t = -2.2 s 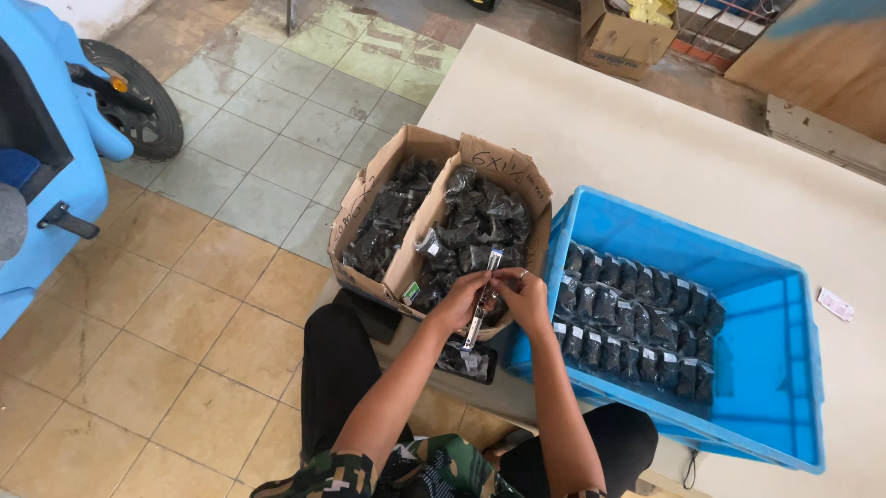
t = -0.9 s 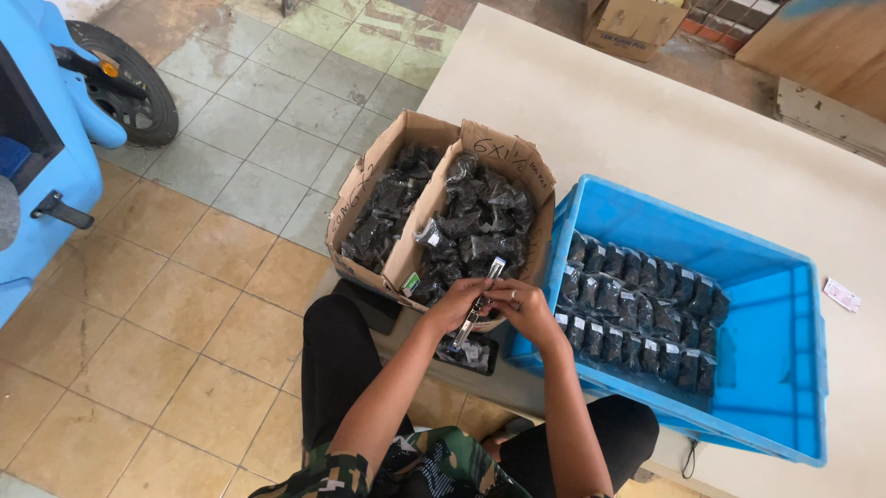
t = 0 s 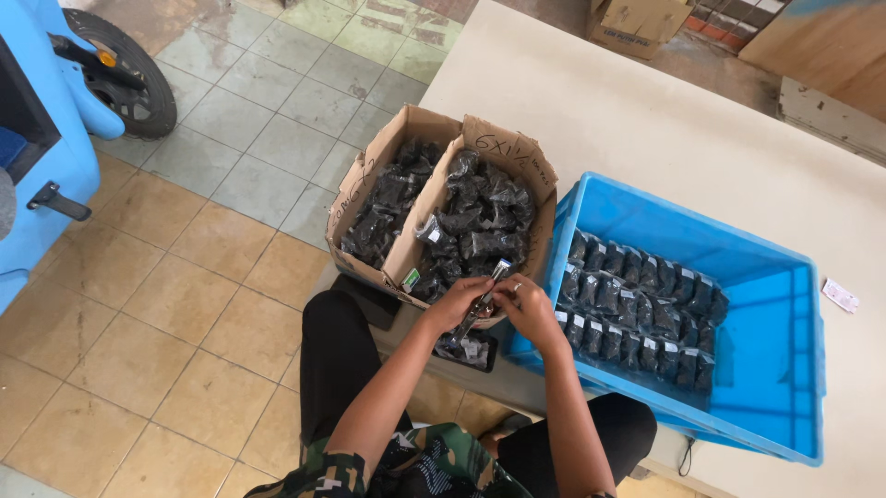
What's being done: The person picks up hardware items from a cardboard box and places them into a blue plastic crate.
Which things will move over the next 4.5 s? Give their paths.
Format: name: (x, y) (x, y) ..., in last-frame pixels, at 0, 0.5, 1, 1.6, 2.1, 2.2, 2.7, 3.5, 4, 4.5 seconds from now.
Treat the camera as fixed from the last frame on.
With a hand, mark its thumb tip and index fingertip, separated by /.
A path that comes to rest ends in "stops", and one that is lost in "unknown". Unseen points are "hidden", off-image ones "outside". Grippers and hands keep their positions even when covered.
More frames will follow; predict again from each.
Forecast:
metal stapler with blue trim: (482, 300) (483, 301) (479, 299) (482, 293) (473, 312) (472, 311) (480, 296) (480, 302) (496, 288) (500, 285)
left hand: (498, 281)/(501, 282) (497, 284)/(499, 284) (495, 280)/(498, 282) (489, 283)/(500, 274) (475, 281)/(487, 291) (476, 285)/(485, 292) (476, 285)/(486, 284) (481, 289)/(480, 282) (486, 280)/(489, 276) (491, 280)/(483, 270)
right hand: (493, 295)/(492, 292) (493, 294)/(493, 290) (489, 294)/(489, 289) (503, 280)/(502, 273) (490, 301)/(493, 284) (490, 303)/(494, 286) (477, 320)/(485, 293) (482, 331)/(493, 299) (492, 305)/(531, 276) (489, 297)/(507, 272)

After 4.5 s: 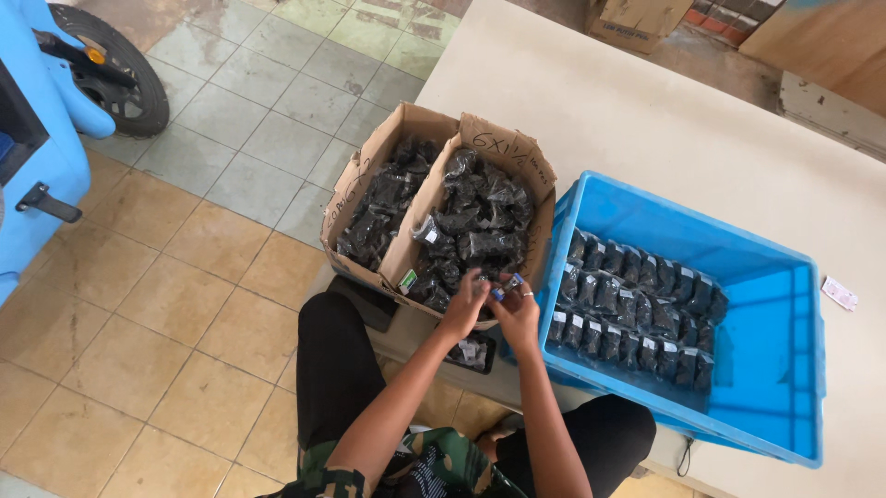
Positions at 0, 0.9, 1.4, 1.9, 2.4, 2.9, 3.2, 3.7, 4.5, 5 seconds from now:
metal stapler with blue trim: (498, 288) (504, 277) (515, 274) (543, 250) (542, 243) (552, 249) (551, 255) (543, 265) (514, 279) (512, 280)
labeled plastic bag of black screws: (433, 234) (433, 234) (443, 230) (495, 246) (498, 253) (505, 266) (507, 274) (502, 282) (492, 292) (494, 293)
left hand: (489, 283)/(482, 271) (425, 233)/(422, 220) (434, 233)/(430, 231) (494, 231)/(493, 236) (505, 230)/(504, 235) (504, 234)/(492, 243) (520, 254)/(521, 248) (506, 264)/(510, 266) (502, 270)/(501, 270) (502, 276)/(501, 275)
right hand: (488, 299)/(506, 273) (494, 284)/(512, 264) (503, 281)/(521, 264) (513, 249)/(526, 236) (514, 241)/(518, 235) (522, 247)/(523, 246) (523, 253)/(523, 253) (526, 278)/(537, 256) (509, 290)/(512, 265) (509, 289)/(512, 272)

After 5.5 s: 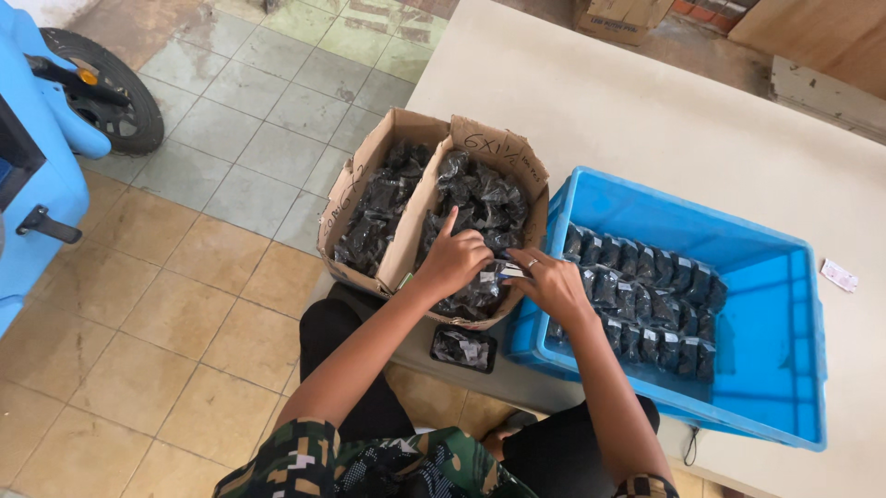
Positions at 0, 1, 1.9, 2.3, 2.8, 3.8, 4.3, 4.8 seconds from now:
metal stapler with blue trim: (514, 271) (524, 264) (529, 281) (507, 299) (504, 293) (493, 294) (488, 292) (489, 281)
labeled plastic bag of black screws: (485, 285) (482, 288) (483, 292) (475, 296) (478, 302) (471, 305) stops
left hand: (489, 258)/(489, 260) (488, 268)/(493, 260) (490, 267)/(487, 275) (488, 270)/(479, 283) (488, 277)/(492, 275) (480, 282)/(480, 283) (480, 284)/(480, 284) (474, 273)/(478, 274)
right hand: (506, 279)/(507, 255) (498, 269)/(501, 248) (508, 278)/(509, 271) (493, 291)/(490, 279) (503, 290)/(500, 277) (483, 308)/(485, 270) (480, 303)/(482, 274) (481, 290)/(486, 272)

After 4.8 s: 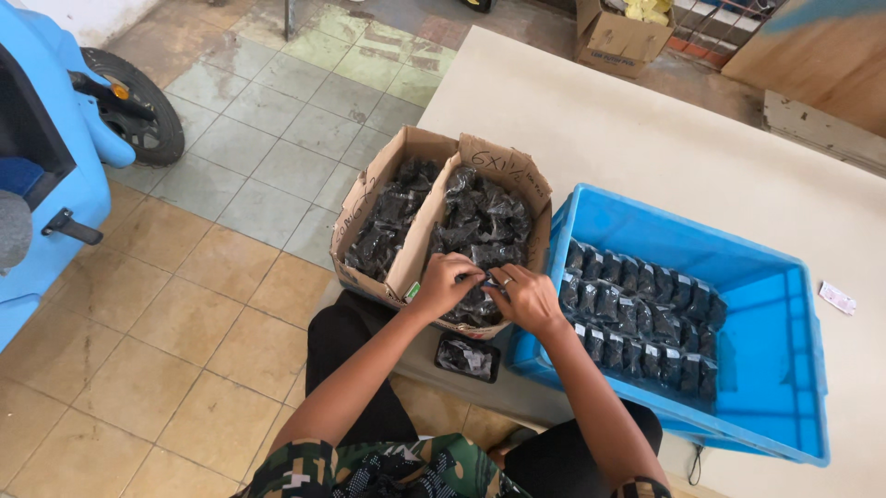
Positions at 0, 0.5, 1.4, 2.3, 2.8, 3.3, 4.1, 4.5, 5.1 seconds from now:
metal stapler with blue trim: (494, 284) (528, 262) (264, 203) stops
labeled plastic bag of black screws: (475, 300) (490, 273) (487, 252) (483, 252) (468, 260) (486, 263) (488, 247) (509, 222) (492, 251)
left hand: (481, 274)/(485, 276) (478, 258)/(476, 258) (476, 230)/(479, 231) (470, 260)/(475, 254) (488, 270)/(471, 255) (485, 267)/(480, 255) (501, 260)/(483, 249) (510, 239)/(501, 227) (507, 254)/(499, 254)
right hand: (487, 292)/(492, 275) (509, 274)/(518, 244) (514, 254)/(498, 243) (495, 273)/(499, 254) (480, 287)/(487, 268) (474, 285)/(498, 262) (499, 258)/(501, 243) (511, 237)/(518, 220) (499, 256)/(507, 249)

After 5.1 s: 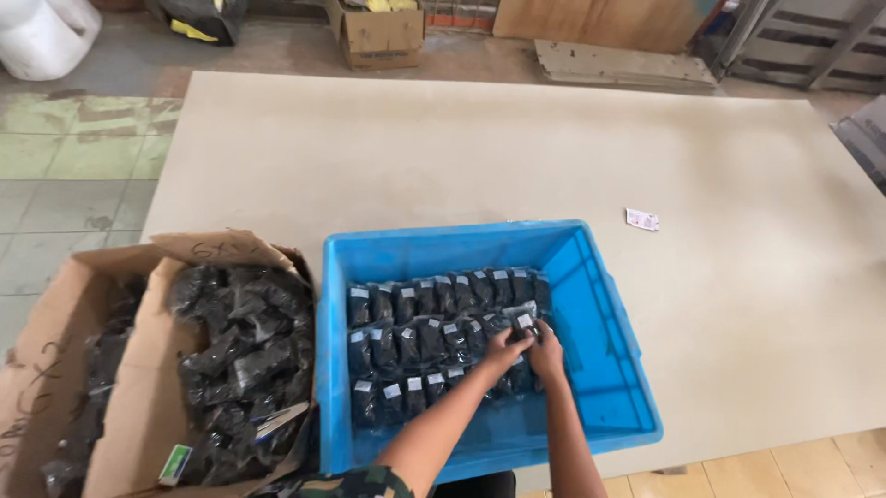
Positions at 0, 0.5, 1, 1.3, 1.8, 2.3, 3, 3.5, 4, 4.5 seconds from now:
clear plastic bag of black screws: hidden hidden hidden hidden hidden (486, 279) (492, 320) (508, 370) (519, 400) (526, 395)
left hand: (539, 336)/(529, 331) (529, 366)/(514, 345) (513, 354)/(512, 334) (505, 345)/(514, 335) (486, 326)/(489, 323) (482, 362)/(483, 370) (464, 326)/(482, 338) (518, 391)/(506, 351) (526, 380)/(525, 373) (527, 381)/(521, 370)
right hand: (527, 329)/(535, 320) (530, 329)/(534, 324) (516, 317)/(514, 310) (515, 325)/(514, 318) (490, 315)/(489, 310) (485, 308)/(475, 284) (487, 346)/(490, 336) (530, 374)/(535, 353) (540, 373)/(536, 379) (550, 374)/(545, 377)

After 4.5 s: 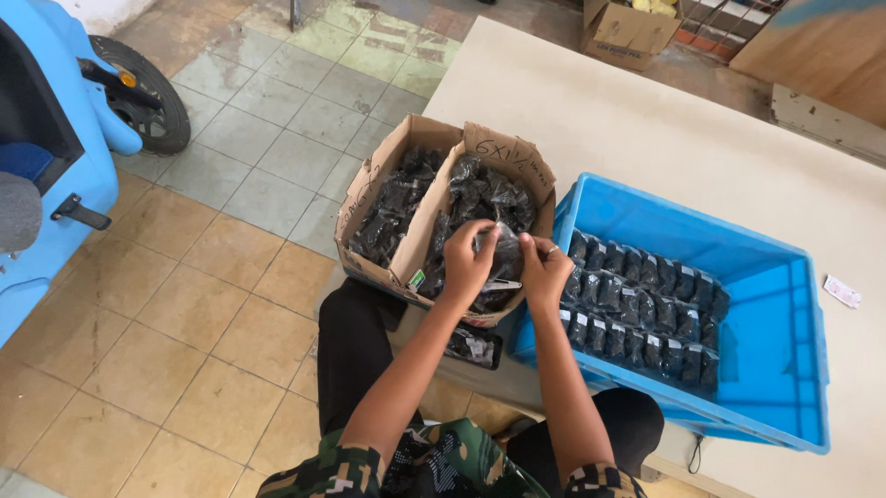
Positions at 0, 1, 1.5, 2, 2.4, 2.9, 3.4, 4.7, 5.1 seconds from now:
metal stapler with blue trim: (504, 285) (504, 285) (504, 285) (504, 285) (504, 285) (487, 283) (511, 266) (503, 258) (505, 256)
clear plastic bag of black screws: (503, 253) (483, 271) (487, 282) (487, 283) (469, 268) (458, 264) (478, 262) (487, 258) (490, 257)
left hand: (503, 233)/(498, 227) (484, 274)/(486, 255) (488, 268)/(490, 264) (487, 264)/(490, 262) (459, 256)/(461, 253) (449, 254)/(449, 251) (468, 248)/(472, 244) (488, 235)/(495, 234) (491, 233)/(498, 233)
right hand: (524, 237)/(520, 242) (497, 261)/(501, 257) (502, 265)/(502, 262) (503, 266)/(500, 266) (501, 255)/(499, 249) (485, 288)/(493, 273) (505, 265)/(529, 267) (495, 264)/(503, 247) (495, 260)/(504, 244)

